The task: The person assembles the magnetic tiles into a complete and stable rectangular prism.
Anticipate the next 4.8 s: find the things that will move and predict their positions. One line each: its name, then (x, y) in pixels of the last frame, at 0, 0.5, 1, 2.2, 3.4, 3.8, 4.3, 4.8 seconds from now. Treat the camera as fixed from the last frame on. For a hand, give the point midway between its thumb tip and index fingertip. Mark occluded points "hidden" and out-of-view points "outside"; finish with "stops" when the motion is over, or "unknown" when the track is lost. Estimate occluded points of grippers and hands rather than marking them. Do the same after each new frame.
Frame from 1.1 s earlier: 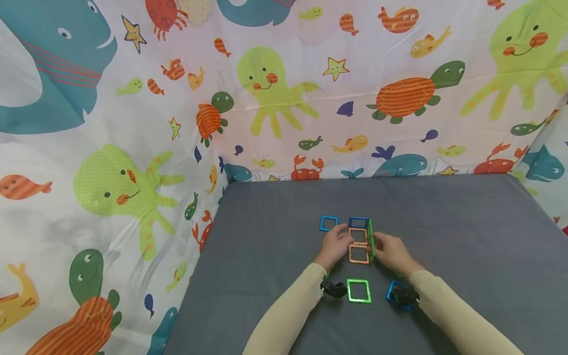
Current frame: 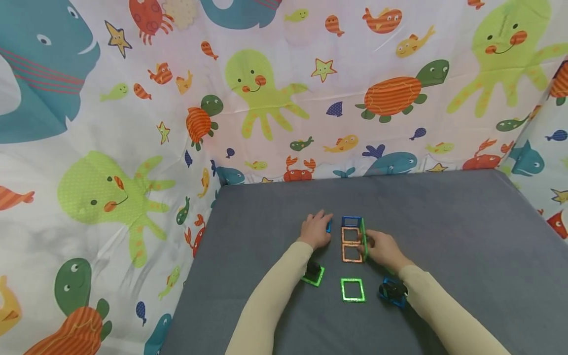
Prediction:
blue square magnetic tile: (328, 226) (329, 231) (325, 228) (335, 227) (341, 227) (342, 227) (343, 229) (342, 232)
left hand: (331, 222) (333, 228) (329, 226) (339, 228) (344, 225) (346, 224) (345, 218) (346, 216)

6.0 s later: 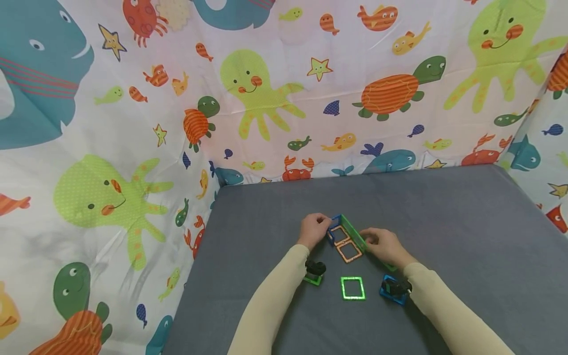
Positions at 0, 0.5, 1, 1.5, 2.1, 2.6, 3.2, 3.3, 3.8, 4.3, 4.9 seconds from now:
left hand: (332, 220) (327, 221) (326, 224) (326, 227) (328, 232) (324, 230) (326, 233) stops
right hand: (363, 238) (362, 241) (361, 240) (364, 235) (367, 231) (366, 232) (366, 233) (366, 233) (366, 231) (379, 243) (383, 257)

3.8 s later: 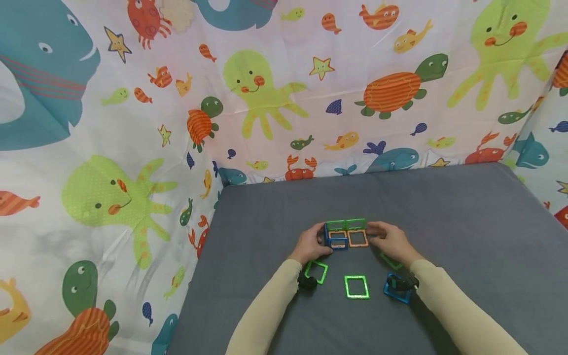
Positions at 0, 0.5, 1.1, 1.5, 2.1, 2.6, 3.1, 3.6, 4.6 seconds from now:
green square magnetic tile: (392, 259) (392, 259) (390, 255) (391, 252) (397, 241) (386, 236) (377, 232) (373, 232) (369, 234)
right hand: (369, 230) (382, 242) (387, 255) (388, 251) (396, 238) (386, 228) (377, 223) (373, 223) (369, 226)

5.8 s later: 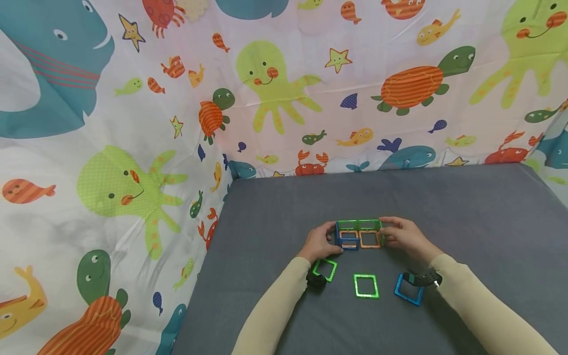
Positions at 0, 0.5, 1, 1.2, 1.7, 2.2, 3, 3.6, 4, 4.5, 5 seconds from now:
blue square magnetic tile: (409, 289) (409, 289) (409, 289) (409, 289) (407, 290) (405, 289) (390, 271) (360, 238) (349, 234) stops
right hand: (380, 224) (383, 224) (398, 249) (400, 265) (398, 289) (396, 288) (384, 270) (355, 239) (348, 233) (343, 233) (341, 235)

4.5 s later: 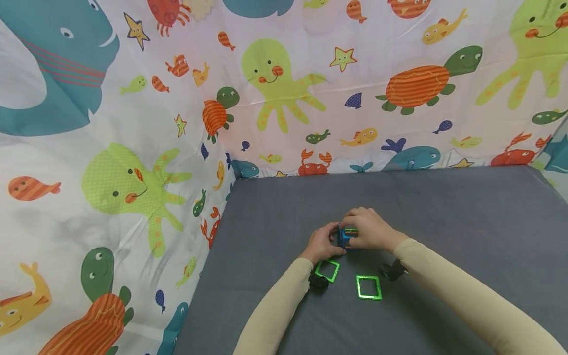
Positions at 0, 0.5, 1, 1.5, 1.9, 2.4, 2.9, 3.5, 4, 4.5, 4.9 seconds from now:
magnetic tile box with orange base: (351, 237) (351, 237) (351, 238) (353, 239) (358, 239) stops
green square magnetic tile: (369, 287) (369, 287) (369, 287) (369, 287) (369, 287) (369, 287) (369, 287) (368, 287) (369, 286) (374, 260) (374, 237)
right hand: (346, 233) (345, 235) (345, 234) (346, 236) (351, 235) (366, 261) (365, 290) (363, 293) (363, 291) (370, 265) (371, 243)

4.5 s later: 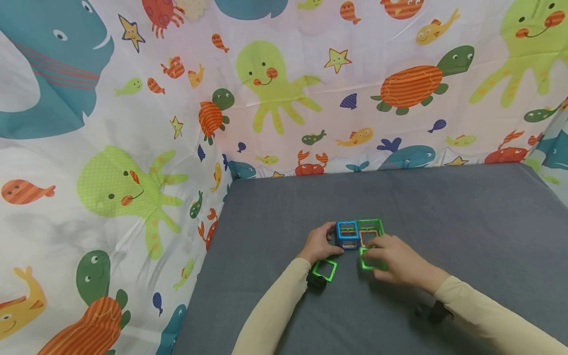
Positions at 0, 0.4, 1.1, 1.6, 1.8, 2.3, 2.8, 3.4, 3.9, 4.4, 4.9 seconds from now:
green square magnetic tile: (372, 258) (372, 235) (371, 232) stops
right hand: (368, 262) (369, 240) (367, 235) (366, 235) (366, 235) (364, 236) (364, 235) (364, 234) (368, 232) stops

